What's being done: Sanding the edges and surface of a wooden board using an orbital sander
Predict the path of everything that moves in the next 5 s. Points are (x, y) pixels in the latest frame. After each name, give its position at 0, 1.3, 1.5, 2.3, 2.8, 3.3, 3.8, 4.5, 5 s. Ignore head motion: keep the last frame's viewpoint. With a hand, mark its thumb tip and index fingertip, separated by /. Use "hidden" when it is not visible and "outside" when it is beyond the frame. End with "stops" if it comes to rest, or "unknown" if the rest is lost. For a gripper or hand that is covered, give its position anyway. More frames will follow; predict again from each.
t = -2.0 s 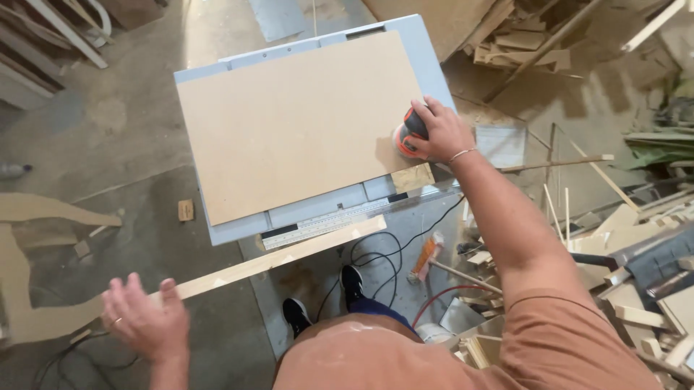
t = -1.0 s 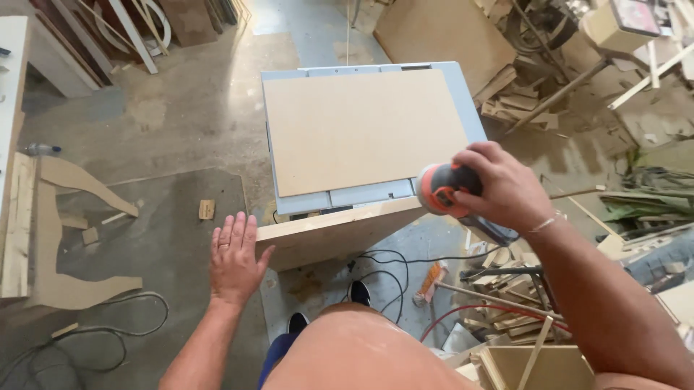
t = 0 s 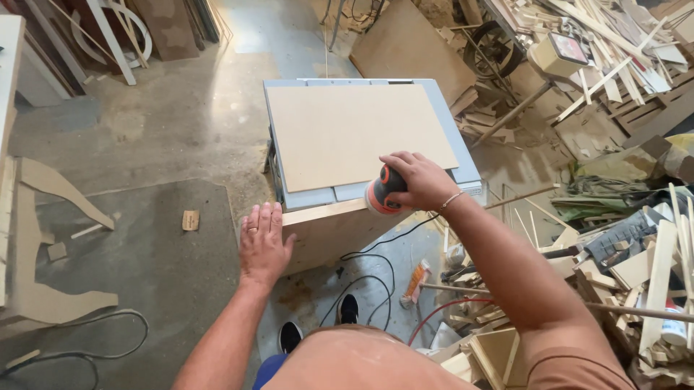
orange and gray orbital sander: (388, 192) (402, 190) (411, 186) (369, 201) (345, 201) (322, 208) (352, 199) (375, 195) (340, 203)
thick knotty pine board: (334, 234) (349, 239) (352, 238) (330, 249) stops
left hand: (294, 239)/(277, 206) (292, 240)/(276, 205) (294, 240)/(276, 204) (280, 238)/(265, 225) (275, 237)/(264, 232) (273, 236)/(261, 231) (273, 236)/(262, 233) (275, 235)/(265, 231) (274, 233)/(266, 225)
right hand: (392, 200)/(382, 159) (386, 187)/(387, 161) (396, 184)/(398, 159) (350, 192)/(362, 170) (323, 195)/(336, 167) (298, 207)/(307, 175) (335, 199)/(340, 166) (355, 188)/(366, 162) (310, 201)/(325, 171)

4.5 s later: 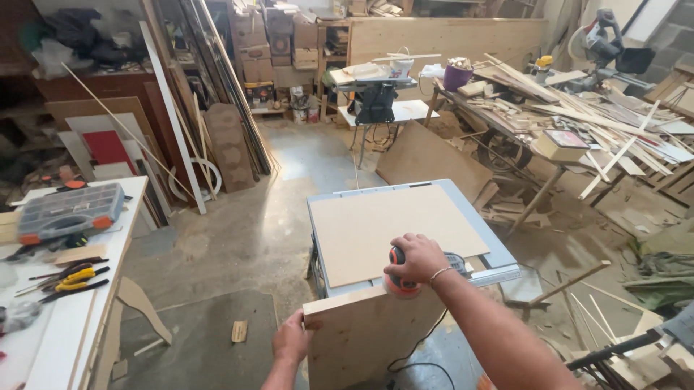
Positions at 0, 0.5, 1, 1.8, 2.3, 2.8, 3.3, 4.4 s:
orange and gray orbital sander: (403, 273) (373, 281) (360, 283) (410, 268) (401, 272) (374, 280) (358, 286) (416, 269)
right hand: (385, 269)/(393, 247) (348, 281)/(358, 256) (340, 284)/(347, 257) (402, 268)/(400, 242) (390, 271)/(390, 245) (363, 279)/(363, 250) (354, 288)/(350, 258) (413, 271)/(409, 240)

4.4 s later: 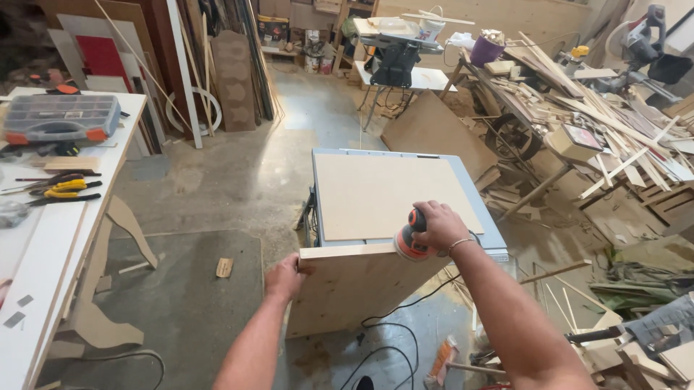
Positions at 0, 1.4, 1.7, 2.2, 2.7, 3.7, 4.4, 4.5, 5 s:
orange and gray orbital sander: (416, 236) (322, 246) (311, 245) (307, 243) (312, 241) (310, 239) (310, 238) (313, 239) (345, 238)
thick knotty pine board: (369, 284) (357, 290) (353, 289) (351, 290) (353, 289) (350, 288) (350, 287) (351, 287) (357, 287)
right hand: (414, 237)/(415, 207) (314, 248)/(311, 215) (304, 248)/(299, 215) (301, 246)/(294, 213) (309, 245)/(303, 214) (306, 242)/(298, 211) (308, 242)/(299, 211) (311, 243)/(302, 211) (343, 244)/(336, 213)

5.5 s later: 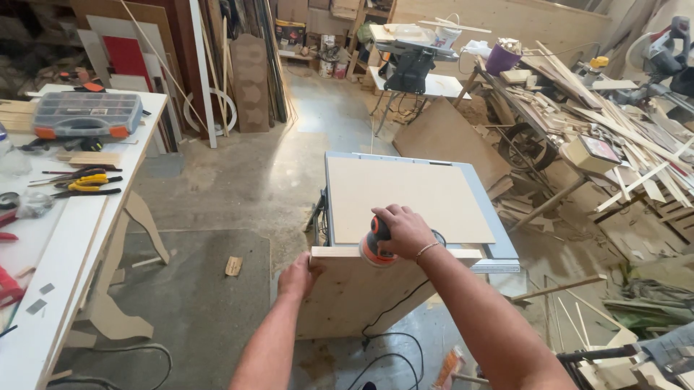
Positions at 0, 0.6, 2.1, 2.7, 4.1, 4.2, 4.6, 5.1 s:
orange and gray orbital sander: (381, 242) (347, 244) (356, 243) (345, 247) (398, 250) (406, 249) (433, 247) (424, 248)
right hand: (380, 246)/(374, 213) (345, 248)/(339, 214) (354, 247)/(346, 214) (341, 250)/(336, 215) (395, 251)/(394, 218) (403, 251)/(403, 219) (431, 248)/(431, 217) (422, 249)/(422, 217)

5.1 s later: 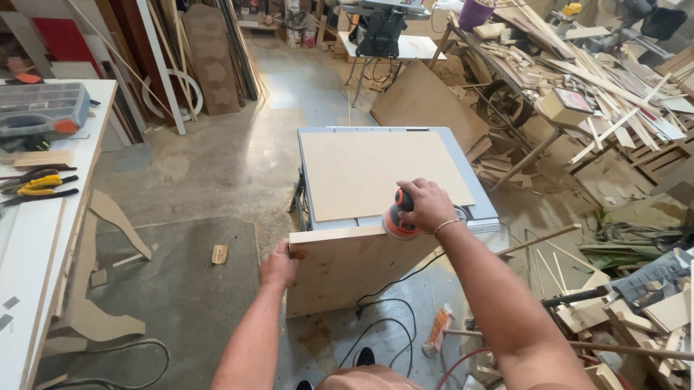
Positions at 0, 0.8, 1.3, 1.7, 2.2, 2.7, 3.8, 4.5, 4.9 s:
orange and gray orbital sander: (403, 216) (353, 224) (321, 229) (302, 229) (306, 229) (330, 225) (370, 219) (393, 212) (404, 209)
right hand: (401, 217)/(399, 185) (349, 226)/(345, 194) (315, 233)/(308, 199) (298, 233)/(289, 200) (301, 230)/(292, 199) (325, 227)/(320, 195) (367, 221)/(364, 189) (391, 214)/(388, 183) (403, 210)/(402, 180)

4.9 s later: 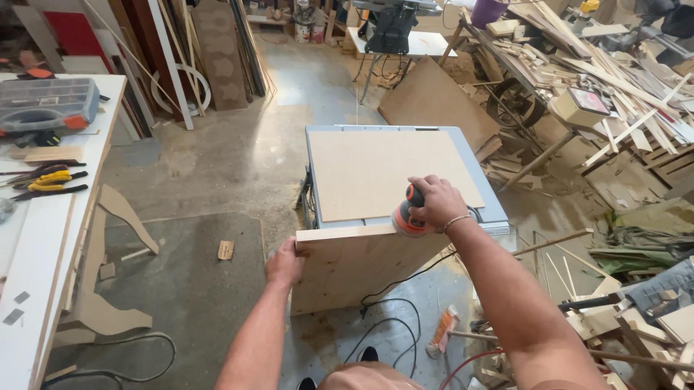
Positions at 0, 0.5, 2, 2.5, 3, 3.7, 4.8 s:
orange and gray orbital sander: (413, 211) (413, 213) (312, 229) (313, 226) (342, 224) (393, 218) (428, 217)
right hand: (412, 212)/(411, 182) (412, 215)/(409, 184) (307, 231)/(299, 198) (308, 228)/(301, 197) (339, 227)/(334, 194) (392, 222)/(390, 189) (427, 218)/(426, 186)

